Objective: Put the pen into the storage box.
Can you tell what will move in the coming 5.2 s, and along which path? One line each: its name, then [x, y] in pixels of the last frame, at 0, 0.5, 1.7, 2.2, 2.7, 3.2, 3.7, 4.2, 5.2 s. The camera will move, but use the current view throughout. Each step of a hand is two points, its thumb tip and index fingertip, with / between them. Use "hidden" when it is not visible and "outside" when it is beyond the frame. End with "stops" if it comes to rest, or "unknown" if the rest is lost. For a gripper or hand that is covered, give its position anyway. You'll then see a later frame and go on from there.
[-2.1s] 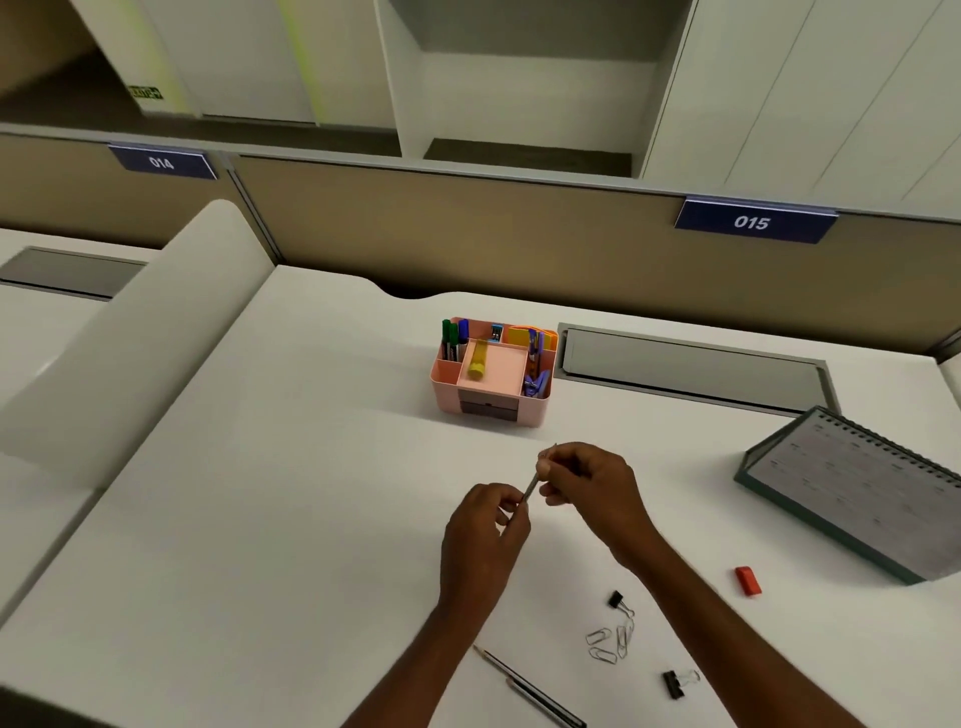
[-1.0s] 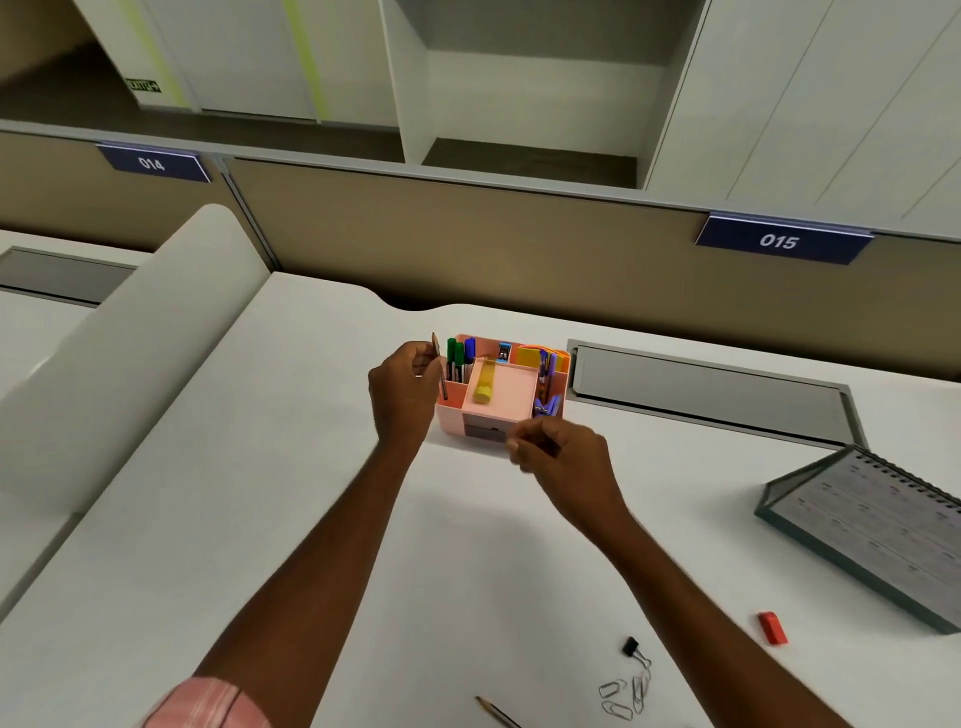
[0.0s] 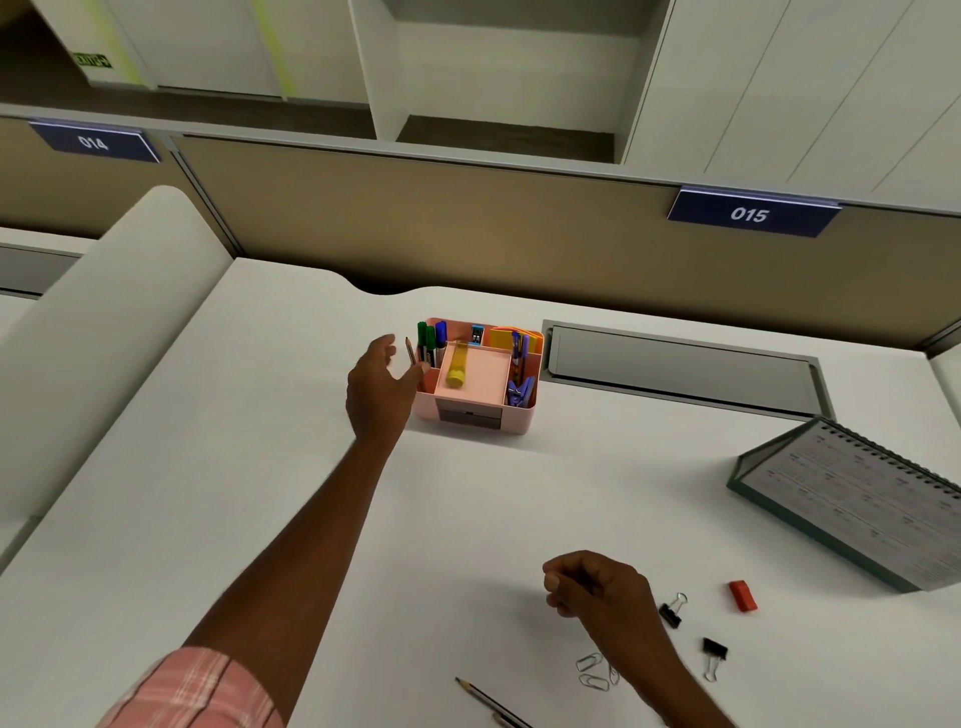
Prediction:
striped pencil: [495, 704] [495, 704] [538, 631] [489, 499] [410, 362] [413, 372] stops
striped pencil: [502, 721] [502, 721] [502, 721] [502, 721] [502, 721] [502, 721] [502, 721] [537, 691] [497, 487]
left hand: [421, 363]/[391, 342] [511, 577]/[511, 558] [499, 594]/[501, 587] [441, 455]/[437, 442] [388, 327]/[381, 320] [406, 340]/[396, 335] [407, 353]/[389, 340] [409, 356]/[385, 342] [487, 448]/[487, 440]
right hand: [554, 582]/[550, 581] outside/[536, 677] [554, 654]/[548, 643] [555, 622]/[554, 593] [560, 630]/[553, 609] [556, 633]/[549, 610] [536, 672]/[532, 643] outside/[555, 720] [504, 492]/[503, 489]

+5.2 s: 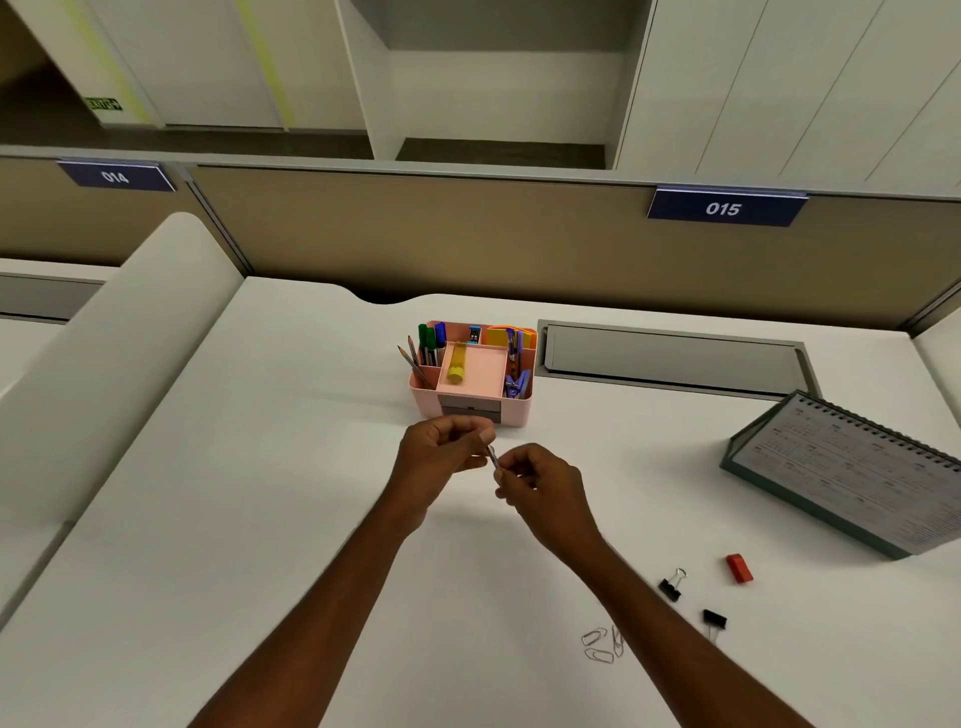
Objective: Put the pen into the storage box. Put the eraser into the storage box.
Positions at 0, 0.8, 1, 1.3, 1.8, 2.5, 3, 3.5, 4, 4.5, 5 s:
striped pencil: [493, 456] [405, 352] [416, 362] [416, 369] stops
red eraser: [739, 567] [739, 567] [739, 567] [739, 567] [739, 567] [739, 567] [739, 567] [738, 560] [636, 524] [603, 494] [480, 361]
left hand: [485, 431]/[486, 425] [391, 320]/[383, 316] [402, 336]/[393, 334] [411, 350]/[393, 351] [409, 354]/[385, 344] [423, 357]/[386, 345] [509, 422]/[489, 394] [579, 494]/[581, 487] [624, 508]/[620, 492] [600, 492]/[597, 478] [478, 361]/[465, 350]
right hand: [503, 472]/[502, 469] [533, 540]/[528, 543] [537, 546]/[533, 548] [546, 559]/[540, 562] [556, 577]/[542, 576] [564, 578]/[555, 578] [644, 554]/[646, 540] [751, 580]/[741, 556] [638, 527]/[640, 515] [618, 517]/[623, 497] [629, 592]/[622, 575]

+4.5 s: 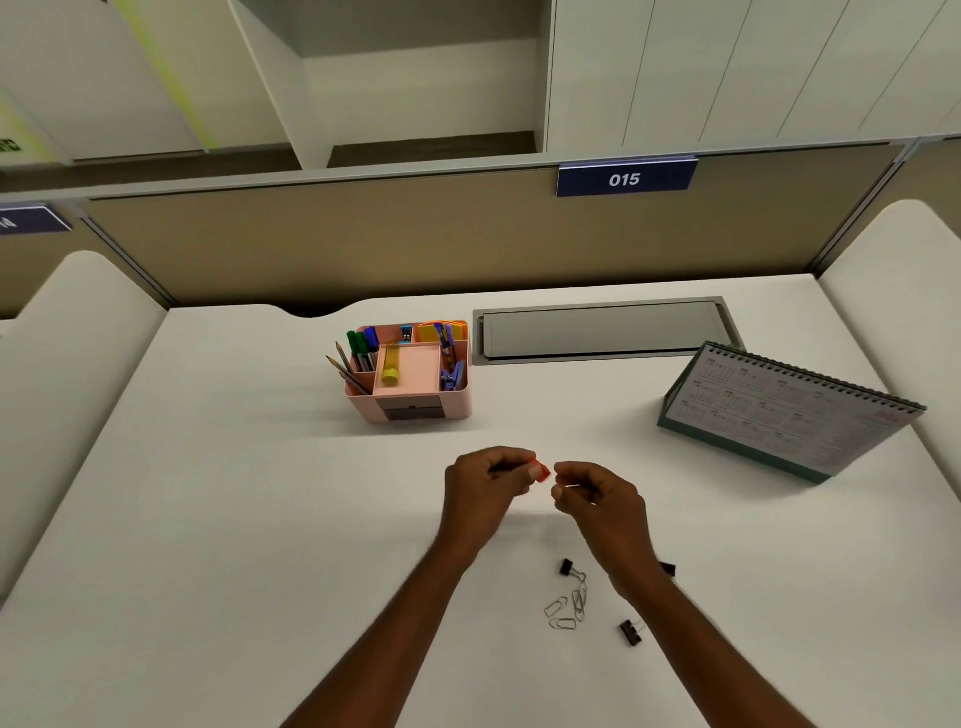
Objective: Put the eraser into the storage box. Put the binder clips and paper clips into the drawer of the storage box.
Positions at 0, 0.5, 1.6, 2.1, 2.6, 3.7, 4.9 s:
red eraser: [539, 470] [408, 360] [410, 355] hidden hidden [403, 355] [403, 355]
lower translucent drawer: [414, 414] [414, 414] [414, 414] [414, 414] [414, 414] [413, 413] [410, 446]
left hand: [535, 468]/[532, 455] [405, 360]/[391, 352] [409, 351]/[391, 355] [405, 356]/[389, 356] [414, 365]/[406, 352] [412, 437]/[400, 404] [409, 481]/[401, 450]
right hand: [556, 489]/[558, 469] [577, 559]/[568, 543] [585, 560]/[576, 547] [585, 562]/[576, 549] [590, 573]/[585, 559] [583, 616]/[574, 606] [646, 574]/[615, 545]

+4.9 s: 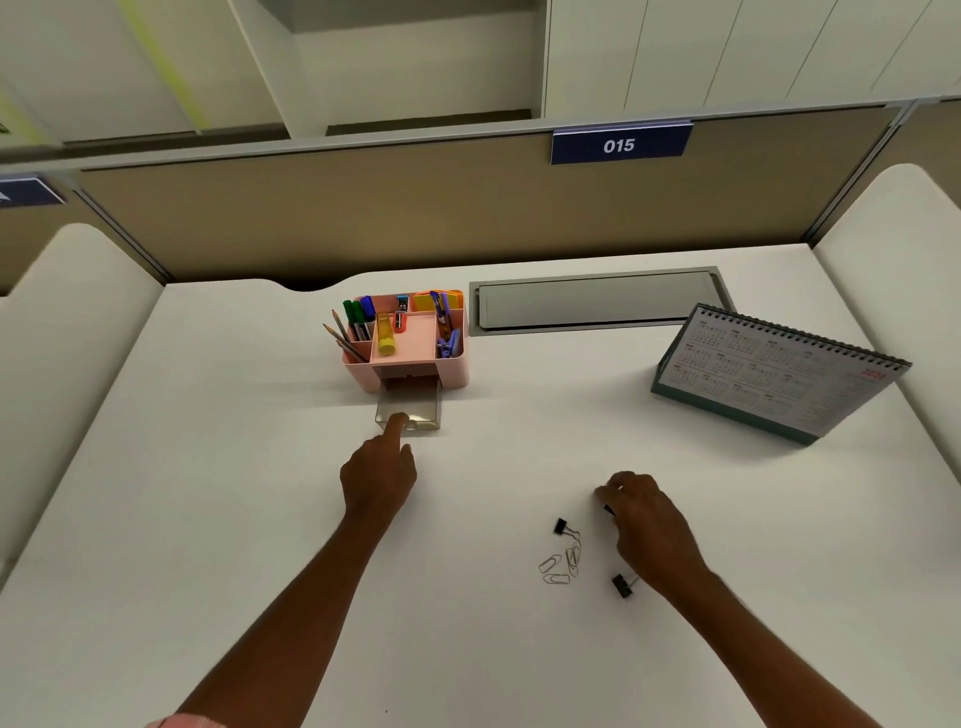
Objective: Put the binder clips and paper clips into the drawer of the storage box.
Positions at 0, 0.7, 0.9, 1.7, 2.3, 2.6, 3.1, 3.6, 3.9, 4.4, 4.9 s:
black binder clip: [610, 507] [606, 502] [593, 495] hidden hidden hidden [430, 404] stops
black binder clip: [656, 526] [656, 526] [656, 526] [656, 526] [655, 528] [657, 527] [649, 529] [577, 494] [508, 458] [412, 406] [411, 402]
left hand: [406, 445]/[398, 415] [412, 452]/[401, 419] [456, 467]/[453, 449] [467, 441]/[463, 435] [411, 403]/[413, 408] [413, 405]/[414, 411] [462, 417]/[464, 413] [568, 494]/[571, 497] [548, 488]/[550, 486] [411, 392]/[409, 388] [420, 401]/[417, 400]
right hand: [637, 530]/[607, 504] [616, 514]/[609, 509] [580, 504]/[587, 497] [538, 497]/[537, 475] [646, 537]/[648, 514] [659, 538]/[653, 525] [666, 547]/[650, 537] [568, 501]/[570, 476] [552, 506]/[553, 470] [611, 536]/[599, 510] [630, 539]/[617, 519]

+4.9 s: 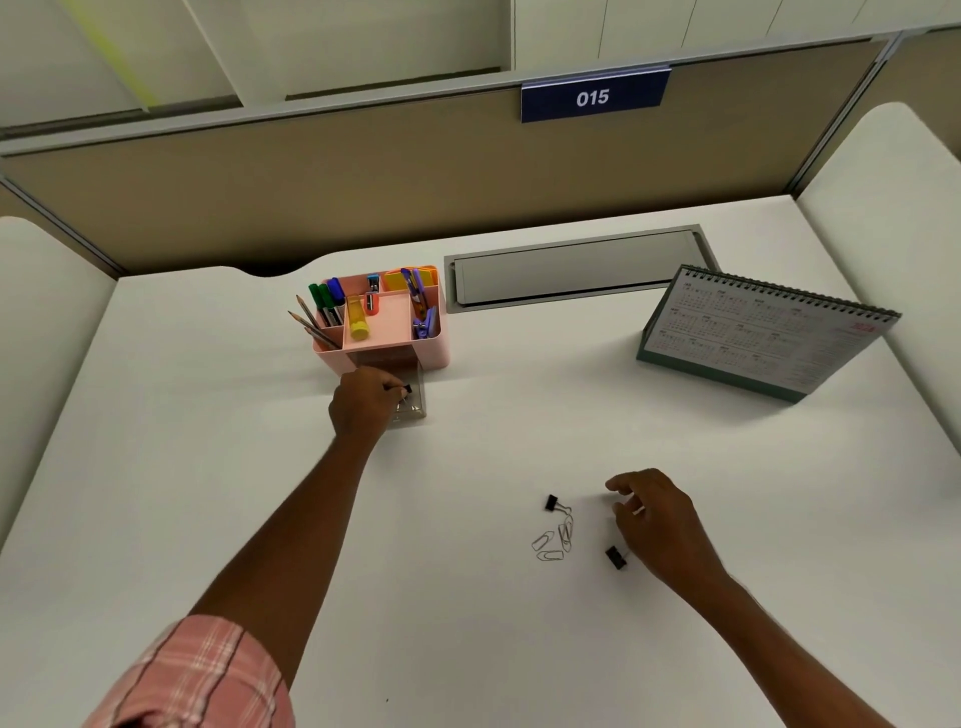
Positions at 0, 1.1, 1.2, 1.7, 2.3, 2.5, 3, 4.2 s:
black binder clip: [616, 557] [594, 526] [582, 513] [509, 456] [392, 397] hidden hidden [393, 401]
black binder clip: [553, 503] [553, 503] [553, 503] [553, 503] [553, 503] [553, 503] [553, 503] [526, 484]
left hand: [401, 386]/[397, 385] [548, 488]/[552, 492] [573, 504]/[570, 505] [506, 455]/[506, 450] [388, 384]/[385, 385] [393, 391]/[385, 391] [393, 377]/[389, 382] [523, 481]/[524, 485]
right hand: [623, 511]/[609, 492] [597, 540]/[592, 523] [583, 530]/[580, 512] [581, 519]/[584, 486] [601, 526]/[603, 497] [601, 524]/[603, 498] [579, 517]/[583, 489] [531, 496]/[526, 475]

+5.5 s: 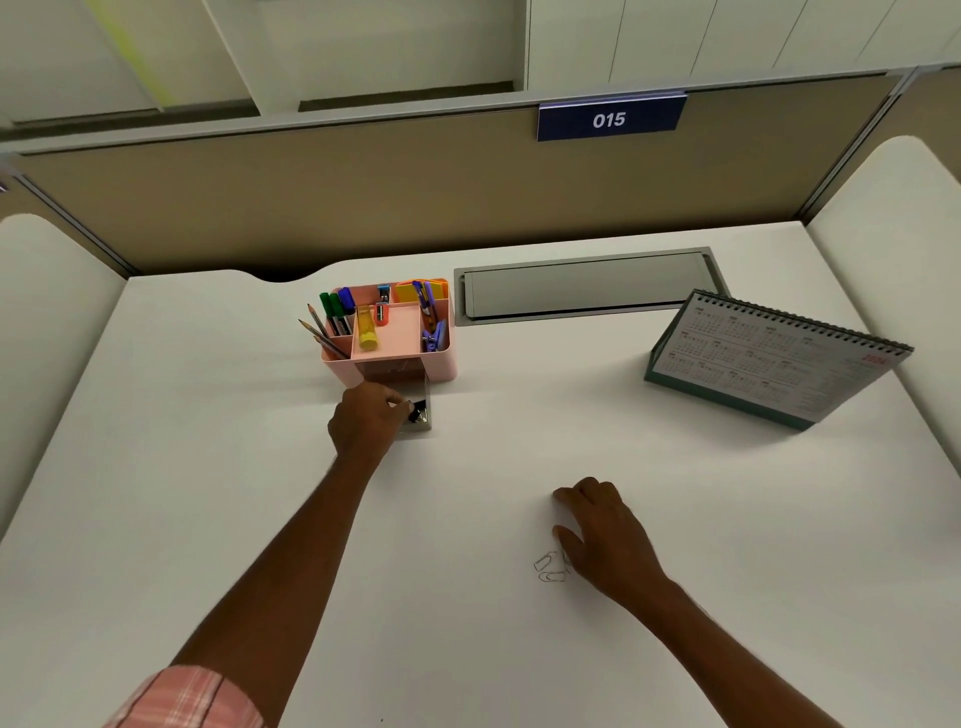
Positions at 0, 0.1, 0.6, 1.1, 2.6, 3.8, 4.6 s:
lower translucent drawer: [405, 411] [405, 411] [396, 408] [394, 380] [394, 380] hidden hidden
upper translucent drawer: [392, 368] [392, 368] [392, 368] [392, 368] [389, 370] [389, 388] [389, 389]
silver paper clips: [551, 567] [551, 567] [551, 567] [551, 567] [551, 567] [546, 569] [542, 539]
left hand: [402, 401]/[396, 404] [401, 398]/[400, 403] [380, 417]/[407, 430] [344, 392]/[402, 391] [381, 362]/[407, 381] [400, 393]/[410, 412] [506, 489]/[510, 487]
right hand: [560, 532]/[559, 500] [559, 532]/[559, 500] [542, 535]/[541, 494] [547, 537]/[544, 499] [559, 549]/[555, 512] [598, 598]/[578, 588] [584, 581]/[570, 565]

